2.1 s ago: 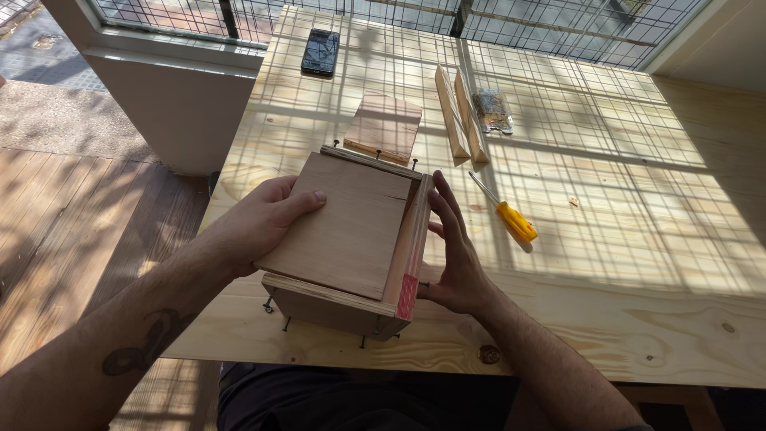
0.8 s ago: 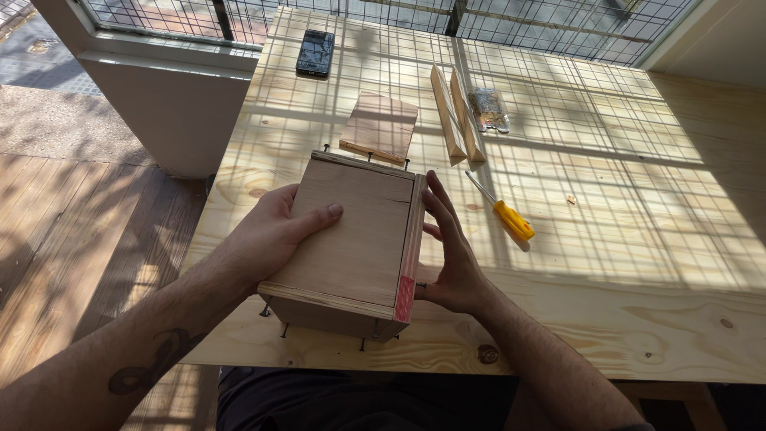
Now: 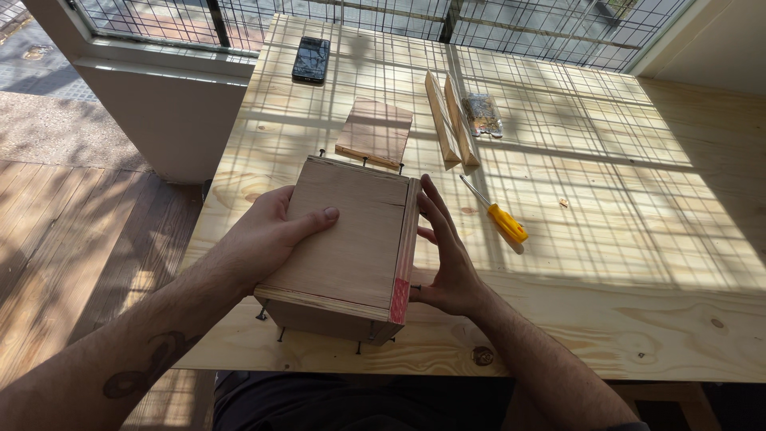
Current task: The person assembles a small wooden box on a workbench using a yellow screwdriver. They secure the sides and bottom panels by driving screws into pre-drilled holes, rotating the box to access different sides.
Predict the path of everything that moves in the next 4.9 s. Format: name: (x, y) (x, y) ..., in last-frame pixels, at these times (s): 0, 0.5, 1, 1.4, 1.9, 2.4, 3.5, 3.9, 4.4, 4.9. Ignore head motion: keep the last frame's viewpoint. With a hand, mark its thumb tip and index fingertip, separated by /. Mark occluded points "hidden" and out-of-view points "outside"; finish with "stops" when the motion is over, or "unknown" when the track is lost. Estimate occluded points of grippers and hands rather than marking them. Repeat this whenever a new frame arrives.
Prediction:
plywood box with screws: (339, 255) (337, 255) (337, 256) (337, 255) (337, 255) (336, 255) (332, 212) stops
rectangular plywood panel: (339, 235) (337, 235) (335, 237) (336, 236) (336, 236) (335, 236) (334, 184) stops
yellow screwdriver: (498, 215) (498, 215) (498, 215) (503, 223) (506, 313) (505, 312) (478, 274) (483, 259) stops
left hand: (345, 212)/(330, 209) (345, 214)/(330, 210) (345, 214)/(330, 210) (343, 215)/(330, 210) (333, 214)/(335, 211) (334, 215)/(336, 208) (334, 166)/(335, 171) (337, 171)/(329, 166) (329, 168)/(329, 170) (330, 167)/(331, 169)
right hand: (389, 305)/(416, 191) (388, 305)/(415, 192) (467, 256)/(462, 164) (507, 237)/(512, 228) (524, 319)/(515, 303) (524, 321)/(516, 305) (493, 279)/(486, 262) (489, 262)/(489, 242) (490, 271)/(496, 240) (501, 266)/(502, 247)

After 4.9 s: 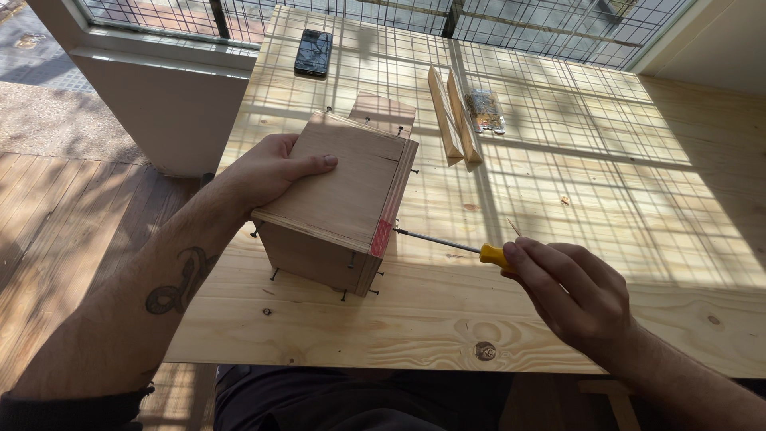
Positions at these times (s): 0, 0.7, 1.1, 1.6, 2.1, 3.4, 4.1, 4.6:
yellow screwdriver: (490, 254) (485, 265) (472, 262) (470, 264) (471, 262) (465, 284) (462, 275) (484, 249)
left hand: (336, 160)/(336, 162) (332, 169)/(332, 173) (327, 158)/(326, 165) (332, 161)/(321, 157) (333, 161)/(322, 157) (331, 166)/(334, 168) (329, 163)/(329, 167) (335, 156)/(330, 153)
right hand: (506, 261)/(509, 242) (498, 275)/(502, 247) (489, 293)/(481, 274) (490, 244)/(464, 275) (480, 274)/(475, 245) (470, 299)/(470, 274) (464, 285)/(455, 257) (468, 268)/(460, 271)

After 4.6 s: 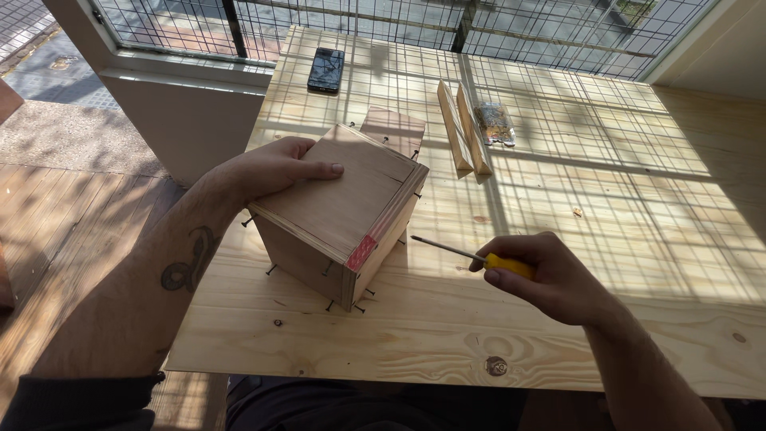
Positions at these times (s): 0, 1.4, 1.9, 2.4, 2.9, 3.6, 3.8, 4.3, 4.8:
plywood box with screws: (336, 215) (360, 210) (360, 211) (358, 209) stops
rectangular plywood panel: (337, 188) (357, 184) (355, 184) (354, 181) stops
yellow screwdriver: (492, 262) (522, 242) (500, 258) (509, 237) (505, 237) (507, 232) (502, 234) stops
left hand: (344, 172)/(340, 168) (439, 147)/(421, 146) (437, 149)/(416, 150) (432, 144)/(417, 143) (429, 143)/(416, 140) (427, 142)/(410, 136) stops
right hand: (476, 282)/(468, 284) (528, 246)/(539, 225) (511, 269)/(508, 254) (535, 238)/(518, 224) (514, 254)/(515, 222) (524, 251)/(517, 241) (510, 245)/(514, 226) (507, 249)/(501, 231) (517, 231)/(498, 230)

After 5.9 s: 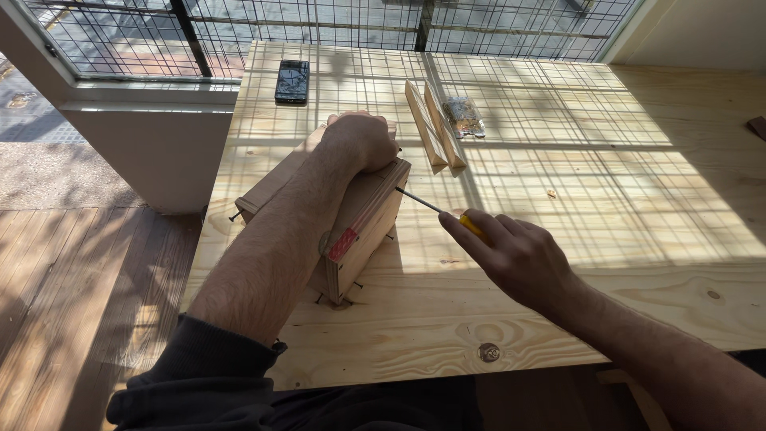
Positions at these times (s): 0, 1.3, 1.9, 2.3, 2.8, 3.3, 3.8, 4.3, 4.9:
plywood box with screws: (330, 214) (335, 217) (333, 219) (332, 218) (312, 207) (312, 207) (287, 206) (322, 216) (316, 232)
rectangular plywood panel: (322, 188) (327, 189) (326, 191) (326, 192) (306, 194) (306, 194) (279, 192) (321, 203) (313, 218)
yellow screwdriver: (467, 223) (463, 244) (452, 231) (461, 249) (508, 289) (502, 271) (474, 312) (471, 367) (478, 299)
left hand: (390, 141)/(378, 136) (400, 151)/(391, 151) (400, 153)/(392, 152) (397, 150)/(389, 154) (301, 213)/(312, 183) (266, 333)/(210, 277) (190, 280)/(159, 207) (244, 268)/(239, 200) (278, 294)/(251, 253)
right hand: (476, 233)/(449, 219) (458, 226)/(428, 214) (452, 237)/(428, 218) (451, 229)/(426, 216) (487, 300)/(490, 264) (488, 274)/(483, 258) (454, 331)/(455, 308) (451, 384)/(452, 359) (462, 311)/(460, 291)

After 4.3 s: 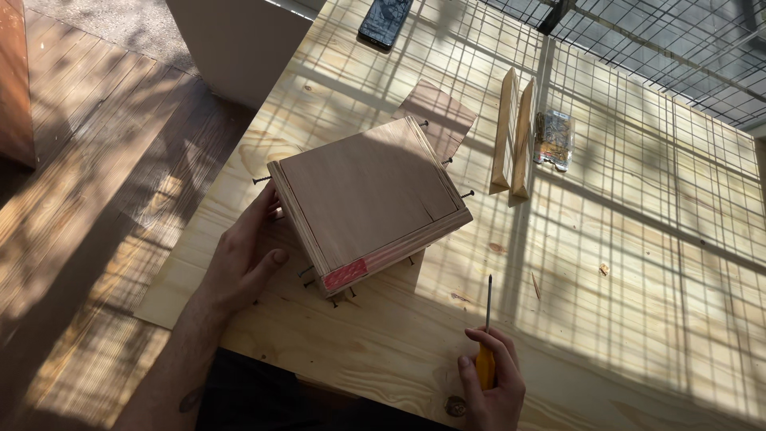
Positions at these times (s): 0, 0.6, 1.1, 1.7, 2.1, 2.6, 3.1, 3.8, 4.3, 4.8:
plywood box with screws: (363, 206) (348, 215) (352, 228) (377, 217) (391, 225) (392, 226) (397, 215) (400, 221) (398, 228) (404, 230)
rectangular plywood panel: (365, 195) (348, 203) (349, 211) (423, 204) (434, 219) (435, 220) (412, 181) (406, 183) (401, 189) (408, 193)
yellow screwdriver: (486, 345) (496, 282) (491, 277) (489, 280) (490, 281) (492, 278) (494, 276) stops
left hand: (286, 252)/(275, 182) (308, 271)/(282, 230) (329, 297)/(308, 271) (364, 283)/(383, 257) (386, 288)/(408, 262) (349, 297)/(347, 260) (457, 295)/(436, 242) (341, 258)/(322, 262) (343, 265)/(319, 278) (354, 273)/(321, 259)
right hand: (466, 358)/(469, 336) (480, 293)/(479, 274) (477, 295)/(475, 266) (476, 290)/(474, 268) (476, 290)/(474, 269) (478, 288)/(478, 264) stops

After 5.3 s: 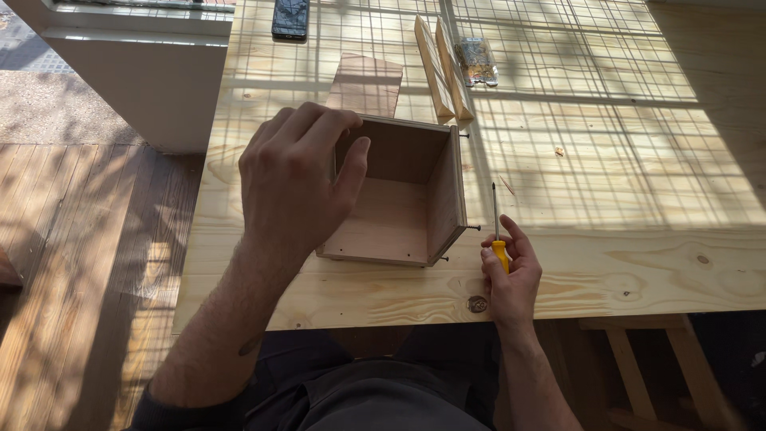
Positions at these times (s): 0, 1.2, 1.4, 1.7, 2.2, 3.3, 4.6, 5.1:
plywood box with screws: (389, 189) (376, 167) (380, 175) (379, 202) (382, 200) (369, 138) (374, 141) (377, 148)
rectangular plywood panel: (395, 151) (323, 191) (323, 208) hidden hidden (386, 187) (375, 198) (367, 202)
yellow screwdriver: (498, 245) (474, 112) (484, 147) (484, 217) (419, 320) (464, 181) (474, 200) (486, 204)
left hand: (361, 148)/(361, 138) (347, 264)/(311, 222) (303, 274)/(308, 228) (270, 185)/(285, 166) (317, 157)/(352, 130) (377, 151)/(357, 119) (433, 178)/(414, 135) (466, 182)/(401, 150)
right hand: (486, 251)/(503, 220) (441, 119)/(474, 64) (449, 166)/(471, 108) (453, 238)/(467, 186) (404, 349)/(402, 324) (433, 178)/(445, 178) (439, 195)/(457, 200) (464, 225)/(464, 194)

